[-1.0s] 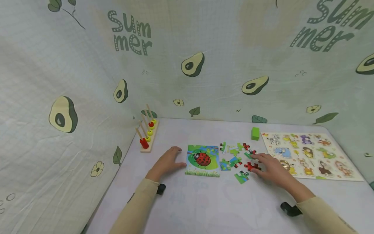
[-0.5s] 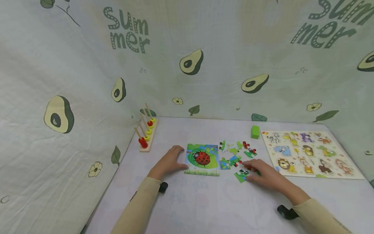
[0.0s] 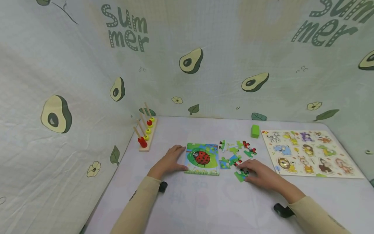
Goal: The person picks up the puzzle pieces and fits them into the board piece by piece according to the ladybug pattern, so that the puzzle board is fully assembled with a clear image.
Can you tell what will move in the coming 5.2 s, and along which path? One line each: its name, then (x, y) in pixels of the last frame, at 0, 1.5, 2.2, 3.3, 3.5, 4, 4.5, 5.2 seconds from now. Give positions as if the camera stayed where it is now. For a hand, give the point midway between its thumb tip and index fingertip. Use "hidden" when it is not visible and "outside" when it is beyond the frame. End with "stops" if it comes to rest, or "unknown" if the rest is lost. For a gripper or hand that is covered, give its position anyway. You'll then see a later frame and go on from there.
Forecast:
green corner puzzle piece: (241, 175) (240, 168) (234, 159) (218, 153) (214, 152) (204, 149) (196, 148) (192, 147)
right hand: (243, 175) (242, 169) (238, 160) (222, 153) (218, 152) (209, 150) (200, 148) (194, 150)

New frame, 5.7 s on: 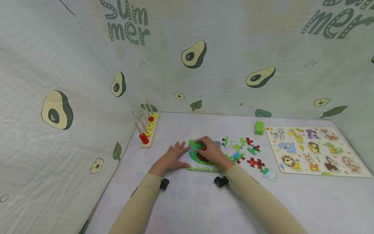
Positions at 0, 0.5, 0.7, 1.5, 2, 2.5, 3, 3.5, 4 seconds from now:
right hand: (197, 147) (196, 148) (196, 148) (197, 146) (201, 147) (208, 151) (218, 154) (228, 155) (239, 157)

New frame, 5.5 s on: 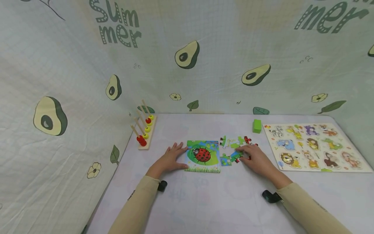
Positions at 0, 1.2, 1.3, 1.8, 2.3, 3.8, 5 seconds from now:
blue and green edge puzzle piece with red tab: (236, 156) (237, 155) (237, 155) (235, 153) (228, 150) (206, 145) (202, 145)
right hand: (241, 156) (242, 155) (242, 155) (240, 153) (233, 150) (211, 147) (205, 146)

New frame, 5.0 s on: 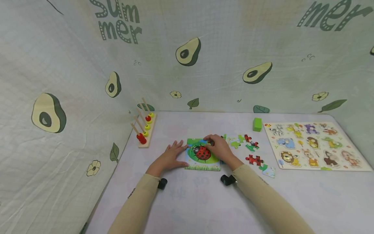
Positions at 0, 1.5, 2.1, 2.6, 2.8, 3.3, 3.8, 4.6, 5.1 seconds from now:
right hand: (205, 144) (203, 147) (203, 147) (203, 147) (204, 147) (207, 147) (215, 147) (230, 151) (232, 152)

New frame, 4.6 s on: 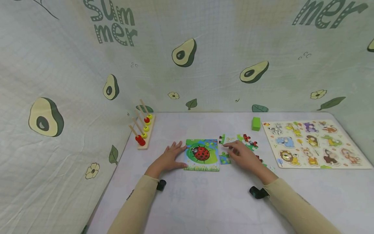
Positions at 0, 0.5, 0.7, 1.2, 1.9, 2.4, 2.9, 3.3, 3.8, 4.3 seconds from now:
blue corner puzzle piece with green spots: (225, 159) (225, 159) (225, 159) (225, 159) (228, 156) (229, 156) (231, 155) (231, 153) stops

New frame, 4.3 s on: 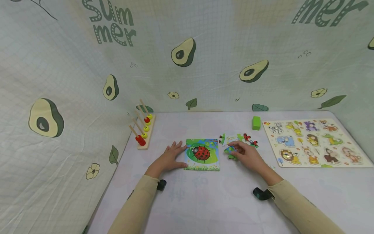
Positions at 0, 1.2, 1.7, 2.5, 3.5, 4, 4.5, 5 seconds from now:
blue corner puzzle piece with green spots: (230, 151) (222, 148) (217, 145) (214, 143) stops
right hand: (232, 151) (226, 148) (221, 145) (214, 144) (212, 145) (211, 148) stops

